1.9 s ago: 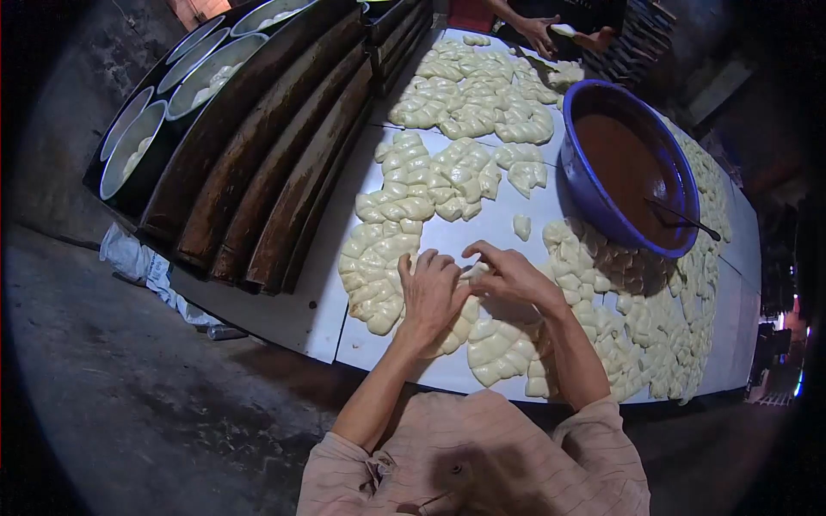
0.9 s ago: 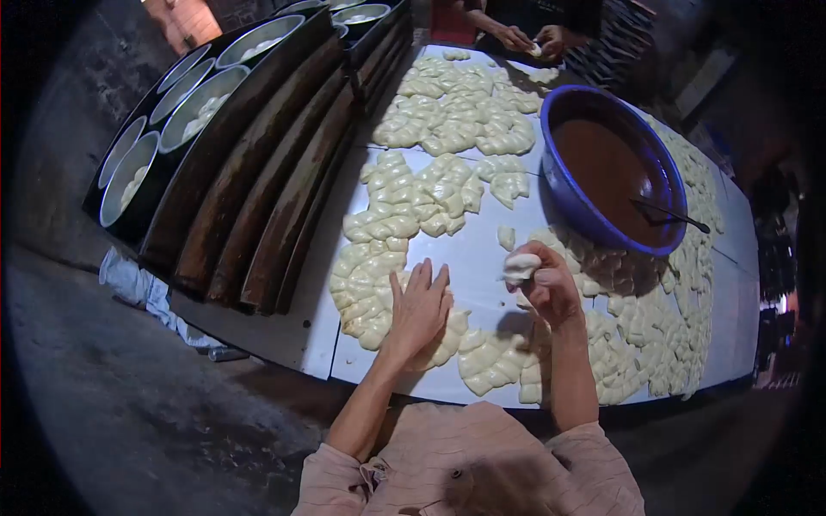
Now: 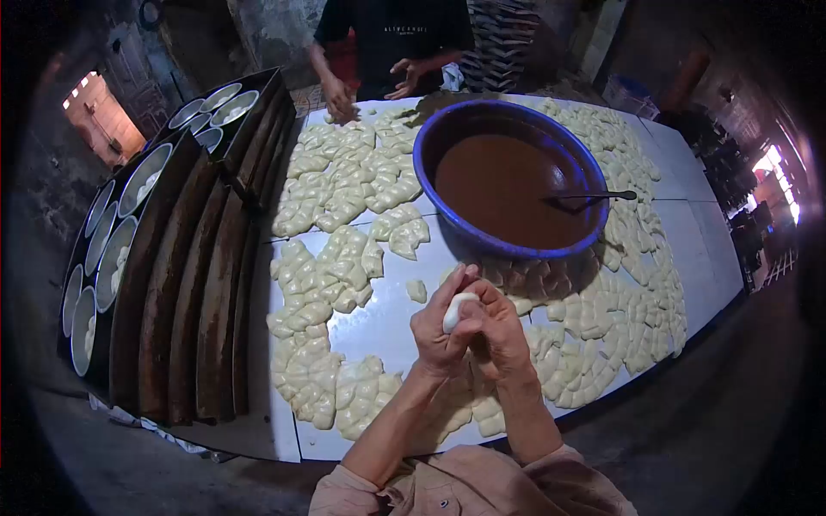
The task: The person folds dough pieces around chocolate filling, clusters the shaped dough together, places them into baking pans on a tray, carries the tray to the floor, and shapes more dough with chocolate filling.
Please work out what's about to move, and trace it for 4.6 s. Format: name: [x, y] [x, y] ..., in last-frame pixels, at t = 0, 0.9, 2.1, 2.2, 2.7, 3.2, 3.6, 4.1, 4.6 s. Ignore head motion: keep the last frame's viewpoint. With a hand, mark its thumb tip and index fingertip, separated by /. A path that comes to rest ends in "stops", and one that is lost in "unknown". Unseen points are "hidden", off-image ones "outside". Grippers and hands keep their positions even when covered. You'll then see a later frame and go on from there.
pale dough piece: [460, 311] [486, 225] [398, 321] [397, 322] [404, 330] stops
left hand: [480, 326]/[443, 261] [463, 322]/[459, 307] [379, 305]/[385, 299] [377, 305]/[385, 301] [389, 336]/[399, 320] [346, 327]/[348, 317] [346, 375]/[334, 354] [352, 379]/[348, 345] [354, 389]/[348, 378]
right hand: [463, 306]/[460, 296] [483, 224]/[488, 226] [398, 336]/[387, 312] [400, 343]/[390, 313] [397, 328]/[403, 324] [398, 337]/[398, 326] [371, 376]/[363, 360] [361, 378]/[362, 361] [386, 357]/[386, 349]

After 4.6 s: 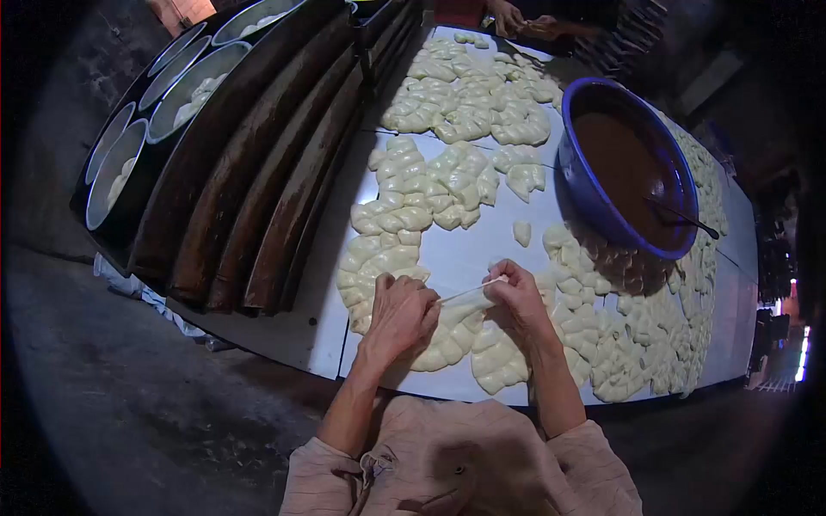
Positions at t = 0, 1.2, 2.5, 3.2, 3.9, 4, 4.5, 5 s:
pale dough piece: [472, 297] [528, 284] [621, 204] [580, 238] [522, 257] [514, 254] [510, 259] [505, 246]
left hand: [437, 314]/[433, 300] [480, 329]/[465, 295] [571, 264]/[563, 237] [568, 237]/[580, 242] [524, 231]/[521, 226] [517, 227]/[519, 227] [516, 248]/[524, 240] [473, 232]/[462, 218]
right hand: [488, 289]/[489, 281] [539, 295]/[524, 270] [628, 202]/[624, 200] [603, 210]/[595, 212] [525, 249]/[521, 238] [526, 260]/[521, 241] [518, 248]/[524, 239] [520, 250]/[513, 242]

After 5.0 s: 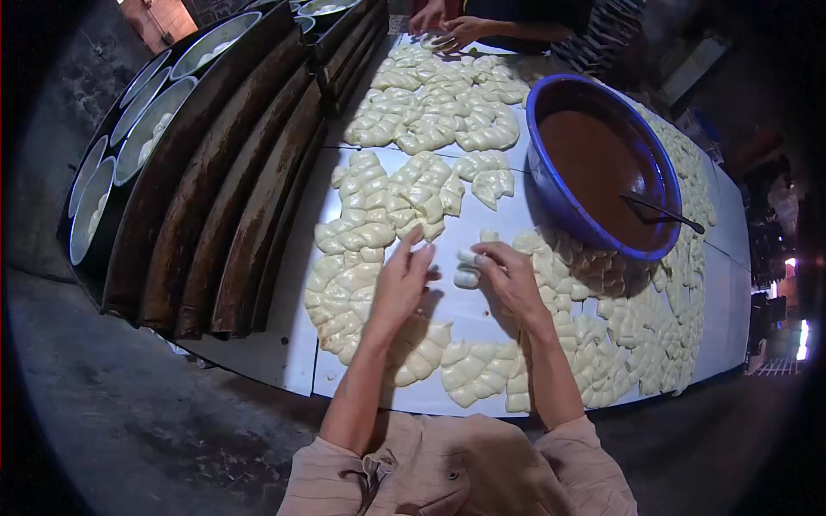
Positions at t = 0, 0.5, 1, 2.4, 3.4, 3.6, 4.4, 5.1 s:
pale dough piece: [470, 258] [449, 267] stops
pale dough piece: hidden hidden [439, 334] [507, 291] [613, 228] [592, 214] [487, 262] [452, 280]
left hand: [429, 248]/[422, 232] [366, 292]/[363, 279] [432, 350]/[429, 316] [466, 374]/[450, 297] [570, 293]/[541, 237] [538, 289]/[532, 262] [467, 261]/[470, 257] [445, 264]/[444, 255]
right hand: [482, 262]/[476, 255] [451, 294]/[450, 262] [441, 339]/[443, 328] [524, 298]/[510, 274] [629, 216]/[624, 211] [595, 207]/[593, 206] [493, 275]/[497, 249] [455, 299]/[451, 270]

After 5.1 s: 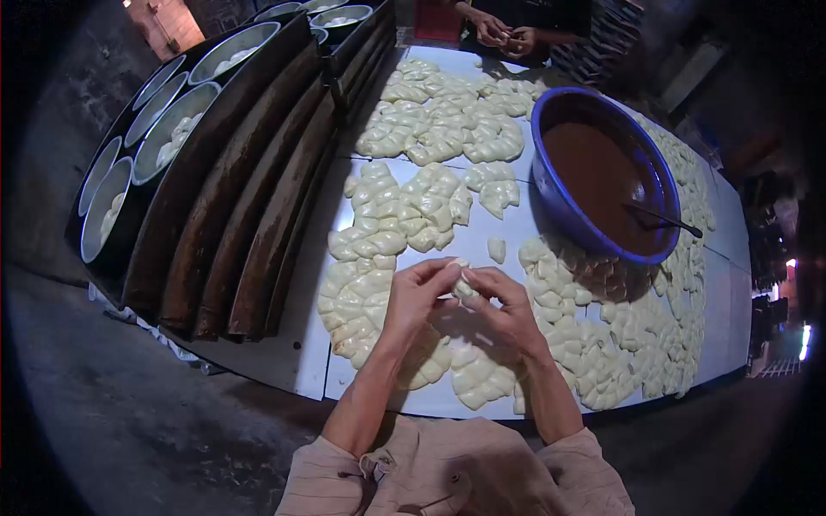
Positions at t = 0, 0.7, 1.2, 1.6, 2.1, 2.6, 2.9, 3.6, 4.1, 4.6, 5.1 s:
pale dough piece: [463, 285] [467, 323] [480, 281] stops
pale dough piece: hidden hidden hidden hidden hidden [445, 357] [438, 352] [456, 369] [458, 361] [475, 361] [487, 340]
left hand: [457, 269]/[456, 262] [464, 313]/[473, 311] [410, 304]/[400, 283] [365, 317]/[361, 307] [377, 345]/[373, 334] [429, 367]/[435, 346] [427, 358]/[425, 344] [431, 355]/[438, 328] [445, 372]/[443, 356] [451, 369]/[455, 358] [475, 372]/[475, 349]
right hand: [467, 303]/[463, 275] [470, 329]/[477, 309] [485, 274]/[483, 247] [447, 326]/[448, 320] [455, 353]/[461, 341] [454, 357]/[458, 347] [436, 359]/[438, 341] [471, 358]/[469, 345] [457, 370]/[460, 352] [460, 370]/[465, 361] [487, 344]/[488, 330]

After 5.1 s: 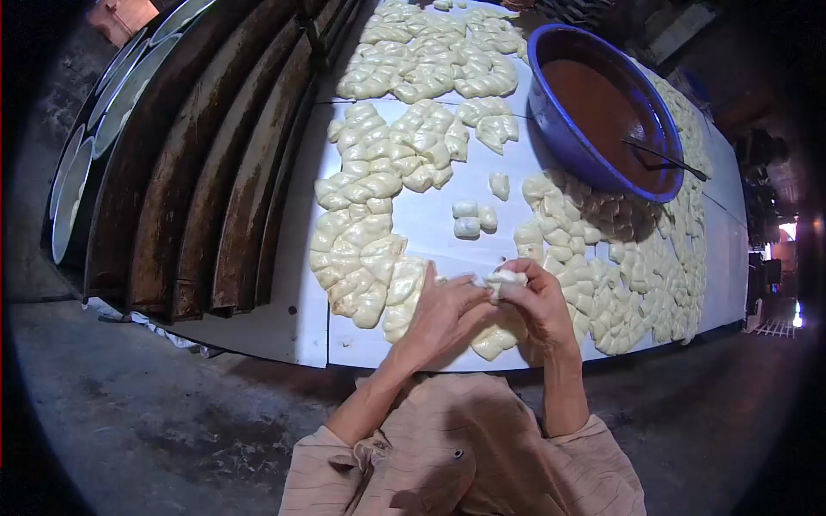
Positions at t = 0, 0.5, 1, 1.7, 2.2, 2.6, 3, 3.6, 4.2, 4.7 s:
pale dough piece: [505, 281] [534, 256] [549, 248] [613, 148] [627, 148] [523, 189] [487, 198] [483, 230] [461, 224] [450, 214]
left hand: [491, 320]/[488, 293] [502, 318]/[494, 249] [546, 255]/[514, 200] [560, 241]/[553, 216] [569, 226]/[563, 215] [501, 190]/[507, 189] [488, 195]/[480, 184] [469, 229]/[478, 218] [426, 219]/[422, 205] [449, 219]/[443, 203]
right hand: [506, 286]/[503, 270] [549, 269]/[539, 242] [547, 254]/[552, 234] [612, 143]/[610, 144] [626, 129]/[619, 130] [538, 201]/[535, 172] [491, 206]/[493, 191] [480, 235]/[490, 216] [476, 221]/[470, 206] [504, 221]/[499, 213]

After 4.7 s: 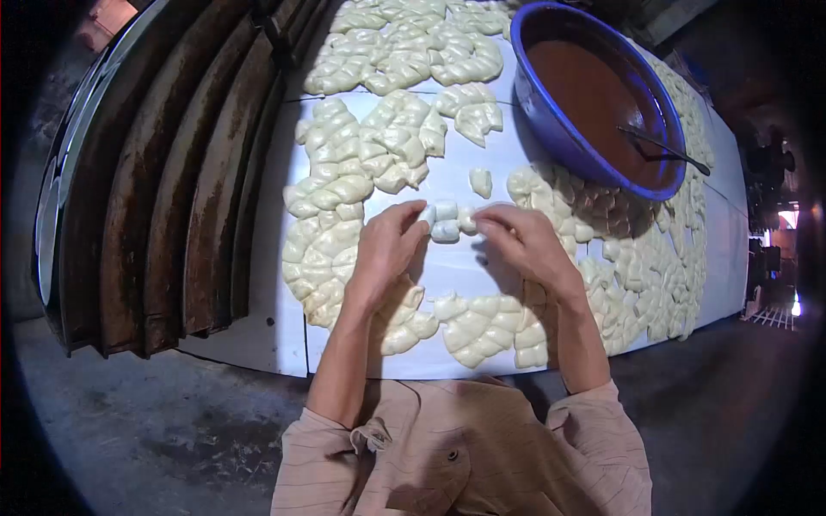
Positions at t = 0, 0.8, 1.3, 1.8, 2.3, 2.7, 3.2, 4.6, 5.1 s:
pale dough piece: hidden [482, 300] [550, 283] [509, 262] [563, 239] [605, 136] [620, 144] [452, 243] [438, 277]
left hand: [423, 225]/[417, 205] [472, 314]/[467, 305] [498, 322]/[485, 291] [498, 267]/[490, 233] [593, 266]/[552, 177] [537, 230]/[521, 193] [555, 225]/[552, 209] [449, 240]/[458, 224] [432, 265]/[436, 256]
right hand: [481, 229]/[477, 218] [475, 283]/[465, 267] [548, 282]/[536, 268] [513, 268]/[508, 250] [571, 228]/[570, 210] [611, 123]/[605, 125] [627, 118]/[618, 126] [458, 255]/[464, 229] [442, 289]/[454, 259]

